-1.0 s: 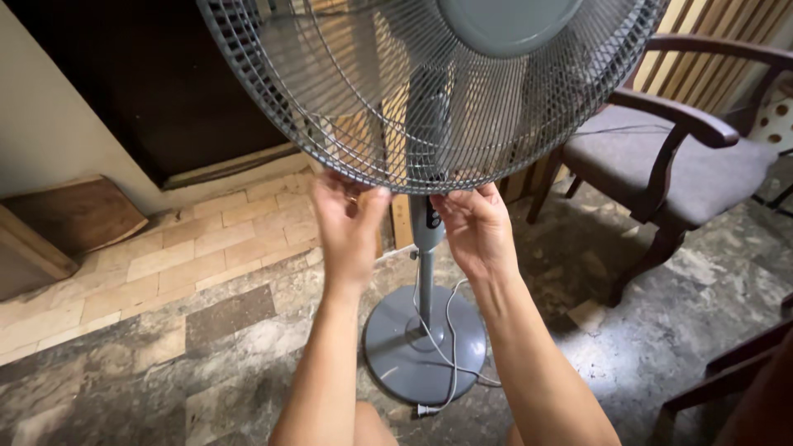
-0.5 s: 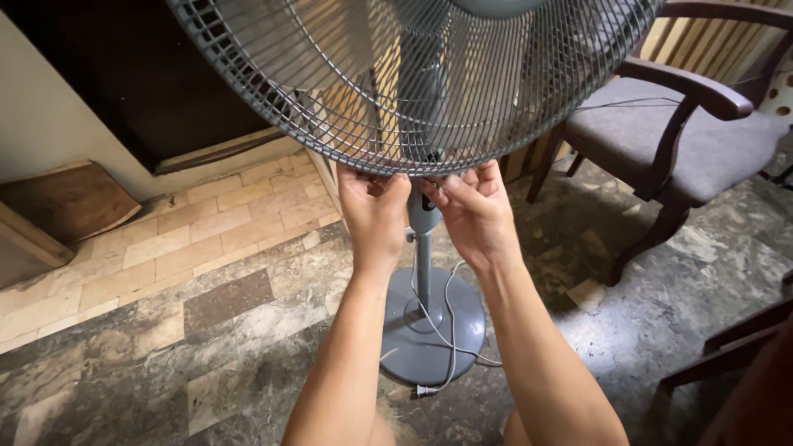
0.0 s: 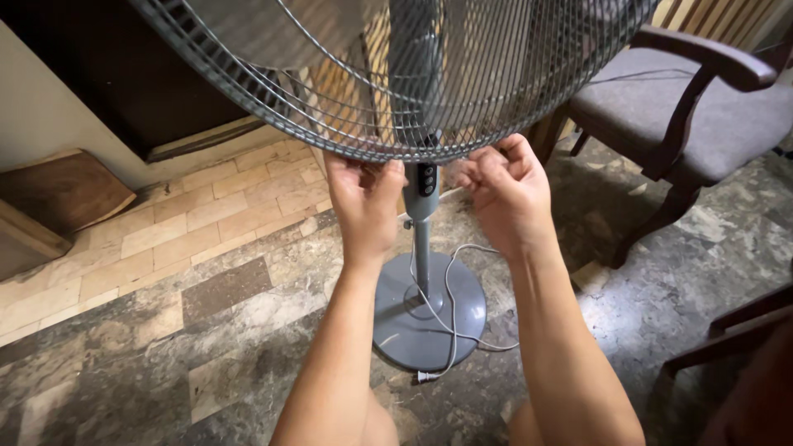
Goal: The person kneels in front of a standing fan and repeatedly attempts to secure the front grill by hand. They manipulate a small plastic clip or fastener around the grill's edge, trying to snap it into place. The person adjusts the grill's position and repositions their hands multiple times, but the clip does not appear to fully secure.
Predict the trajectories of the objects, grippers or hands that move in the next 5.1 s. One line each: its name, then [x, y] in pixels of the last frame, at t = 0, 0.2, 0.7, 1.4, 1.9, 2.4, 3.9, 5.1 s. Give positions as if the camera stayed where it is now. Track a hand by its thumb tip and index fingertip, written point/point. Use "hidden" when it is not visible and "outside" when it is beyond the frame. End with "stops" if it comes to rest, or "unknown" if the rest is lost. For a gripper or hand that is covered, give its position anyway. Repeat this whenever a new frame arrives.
round gray wire fan grill: [403, 59] [398, 68] [394, 83] [407, 71] [423, 60] [433, 38] [416, 45] outside
small clear plastic fastener: [456, 171] [458, 174] [475, 175] [475, 171] [475, 171] [475, 171] hidden hidden
left hand: [398, 160]/[367, 132] [395, 161]/[373, 140] [388, 161]/[371, 143] [361, 147]/[335, 151] [364, 143]/[340, 144] [246, 74]/[250, 84] [381, 153]/[347, 144] [186, 35]/[168, 32]
right hand: [490, 159]/[494, 141] [482, 156]/[482, 135] [508, 137]/[479, 138] [556, 111]/[513, 95] [560, 107]/[538, 110] [594, 67]/[531, 71] [378, 165]/[350, 28] outside

